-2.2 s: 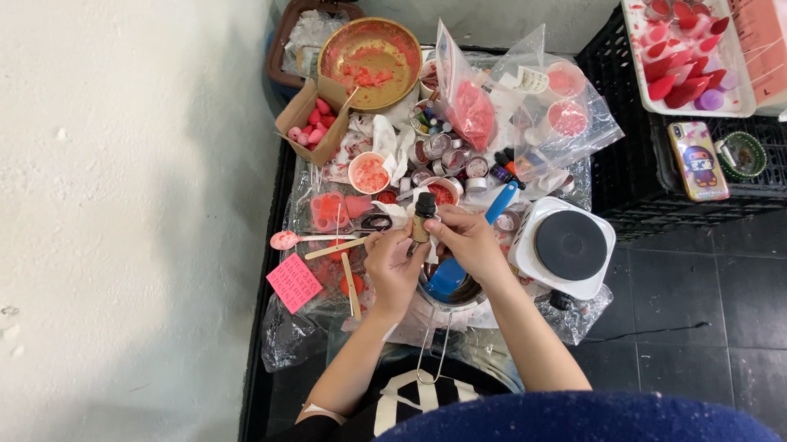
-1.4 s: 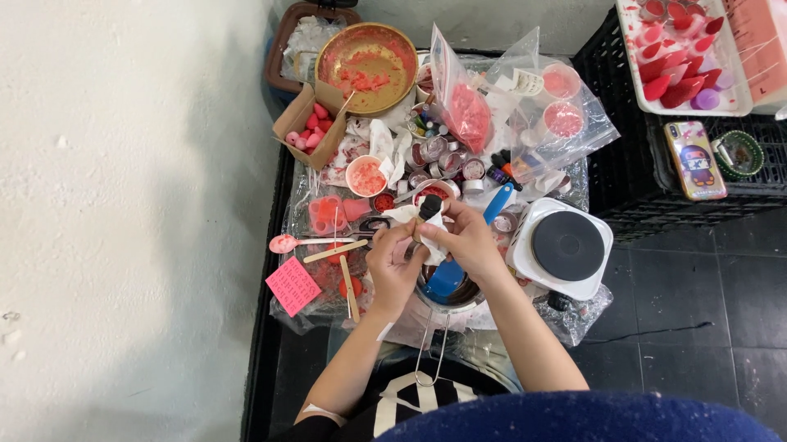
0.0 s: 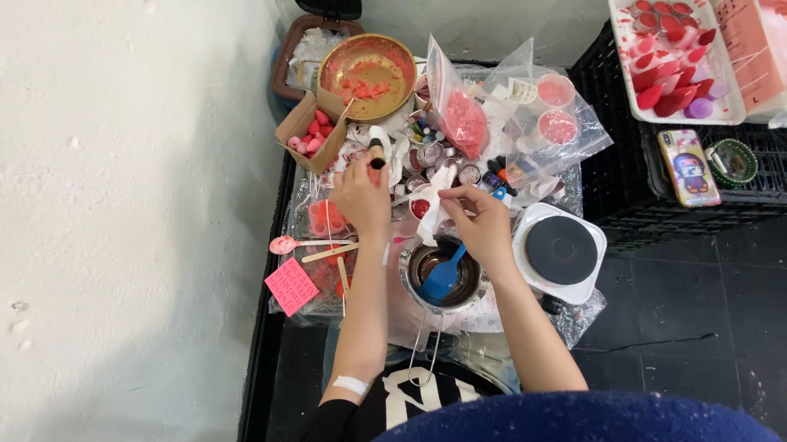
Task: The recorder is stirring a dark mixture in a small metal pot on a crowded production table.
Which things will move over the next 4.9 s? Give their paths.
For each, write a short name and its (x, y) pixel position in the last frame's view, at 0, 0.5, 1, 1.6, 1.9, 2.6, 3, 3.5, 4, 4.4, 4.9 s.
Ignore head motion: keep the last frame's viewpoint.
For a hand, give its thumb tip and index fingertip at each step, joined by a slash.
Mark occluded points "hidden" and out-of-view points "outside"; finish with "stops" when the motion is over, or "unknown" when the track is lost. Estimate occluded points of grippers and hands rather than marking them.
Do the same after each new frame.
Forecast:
small dark bottle with tan label: (376, 153) (411, 148) stops
crumpled white tissue: (433, 206) (434, 204) (422, 213) (409, 218) stops
blue silicone spatula: (461, 250) (461, 250) (461, 250) (480, 241) (480, 259) (496, 290) (486, 271) (484, 274) (482, 279) (498, 275) (497, 272)
small metal pot with wire handle: (444, 273) (444, 273) (444, 273) (444, 273) (444, 273) (457, 257) (457, 256) (458, 255) (459, 255) stops
left hand: (387, 166)/(369, 156) (431, 189)/(426, 167) (409, 211)/(415, 199) (407, 235)/(402, 210) (428, 268)/(405, 236) (442, 319)/(392, 243) (426, 307)/(413, 294) (427, 308)/(415, 295) (430, 306)/(420, 289) stops
right hand: (445, 203)/(441, 195) (451, 199)/(449, 190) (449, 209)/(435, 193) (482, 211)/(519, 170) (494, 260)/(510, 254) (499, 289)/(499, 298) (479, 287)/(487, 287) (479, 288)/(485, 288) (476, 299)/(485, 293) (502, 282)/(503, 290) (494, 279)/(498, 287)

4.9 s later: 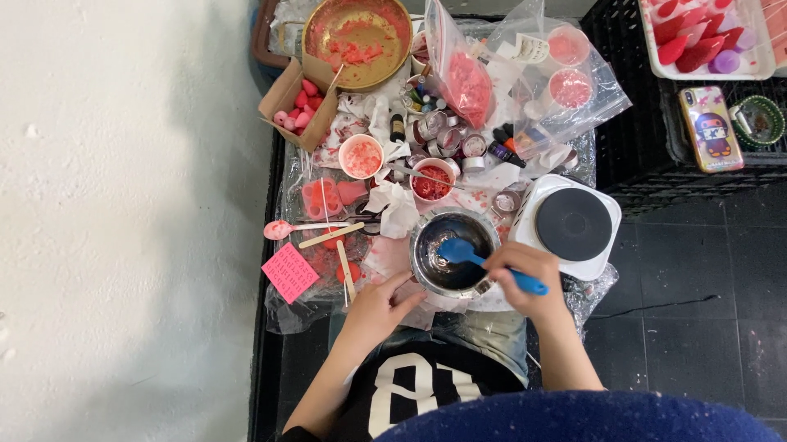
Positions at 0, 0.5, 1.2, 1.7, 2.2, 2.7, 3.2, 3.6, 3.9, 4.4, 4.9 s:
blue silicone spatula: (489, 265) (486, 266) (484, 274) (532, 266) (523, 269) (525, 267) (492, 258) (483, 262) (493, 263) (502, 261) (512, 261)
small metal pot with wire handle: (454, 252) (455, 253) (455, 253) (451, 248) (453, 247) (452, 244) (461, 234) (470, 232) (472, 229) (477, 231) (484, 233)
left hand: (425, 298)/(417, 270) (426, 299)/(416, 267) (425, 297)/(415, 268) (423, 296)/(414, 272) (426, 296)/(417, 275) (427, 302)/(420, 278) (453, 307)/(461, 274) (461, 304)/(473, 276) (423, 330)/(425, 309) (357, 289)/(346, 267) (355, 282)/(336, 253)
right hand: (488, 266)/(493, 273) (482, 268)/(489, 269) (483, 274)/(486, 277) (558, 268)/(545, 276) (539, 274)/(532, 280) (545, 276)/(539, 283) (508, 268)/(514, 265) (493, 290)/(500, 277) (509, 278)/(508, 266) (519, 270)/(489, 276) (531, 276)/(508, 277)

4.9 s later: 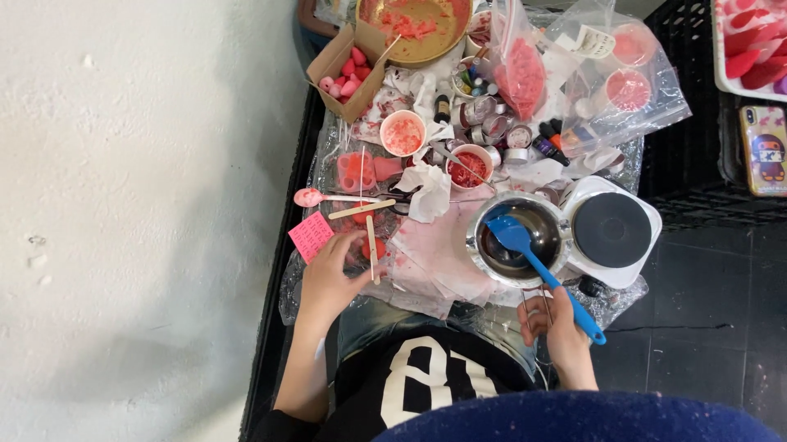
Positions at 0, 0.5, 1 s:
blue silicone spatula: (541, 270) (531, 269) (496, 256)
small metal pot with wire handle: (518, 238) (500, 235) (457, 226)
right hand: (561, 288)/(535, 286) (551, 288)/(525, 288) (512, 272)/(485, 268)

